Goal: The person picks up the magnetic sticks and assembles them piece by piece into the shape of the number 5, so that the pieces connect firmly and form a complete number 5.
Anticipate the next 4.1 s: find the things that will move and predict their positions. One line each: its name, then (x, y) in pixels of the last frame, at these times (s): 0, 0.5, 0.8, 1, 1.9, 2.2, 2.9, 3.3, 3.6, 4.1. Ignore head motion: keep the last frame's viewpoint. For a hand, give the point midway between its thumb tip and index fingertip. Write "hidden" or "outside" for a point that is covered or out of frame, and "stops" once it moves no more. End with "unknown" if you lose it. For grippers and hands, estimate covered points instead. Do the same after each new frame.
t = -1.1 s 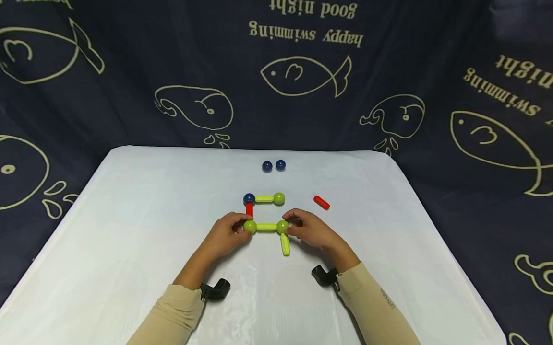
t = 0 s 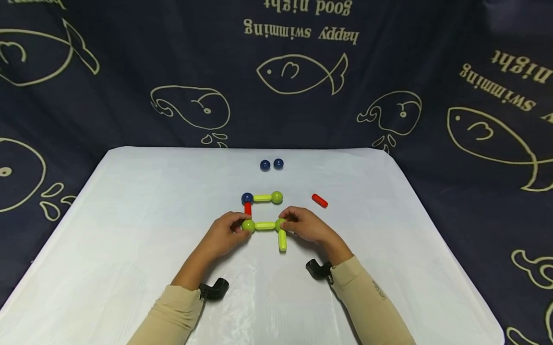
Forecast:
dark blue magnetic ball: (265, 166) (265, 166) (265, 166) (265, 166) (266, 165) (265, 168) (262, 192) (263, 229) (271, 253) (277, 260)
left hand: (249, 227) (250, 206) (259, 185) (264, 177) (268, 166) (267, 167) (266, 192) (265, 232) (275, 257) (280, 265)

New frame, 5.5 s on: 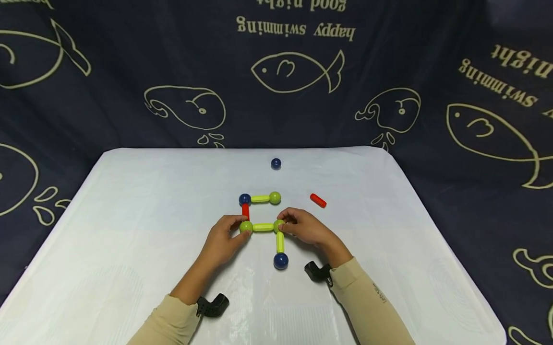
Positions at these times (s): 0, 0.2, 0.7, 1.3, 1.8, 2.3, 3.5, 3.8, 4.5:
red magnetic stick: (318, 200) (318, 200) (318, 200) (318, 200) (316, 200) (300, 211) (264, 254) (266, 257) (267, 259)
right hand: (278, 225) (278, 225) (279, 223) (318, 196) (318, 202) (302, 214) (267, 258) stops

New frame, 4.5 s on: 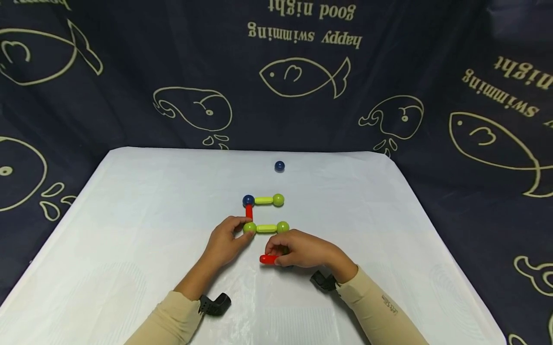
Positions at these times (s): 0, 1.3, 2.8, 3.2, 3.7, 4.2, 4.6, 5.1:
dark blue magnetic ball: (280, 167) (280, 167) (280, 167) (280, 167) (279, 166) (278, 170) (278, 172) (276, 194)
right hand: (273, 262) (271, 262) (274, 224) (282, 178) (283, 162) (278, 168) (276, 171) (275, 194)

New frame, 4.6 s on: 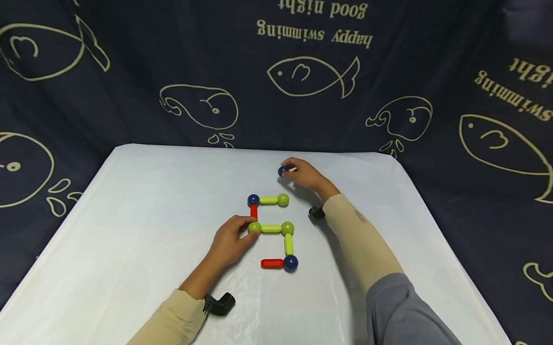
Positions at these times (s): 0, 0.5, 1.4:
dark blue magnetic ball: (283, 172) (282, 194) (265, 249)
right hand: (282, 171) (281, 194) (264, 252)

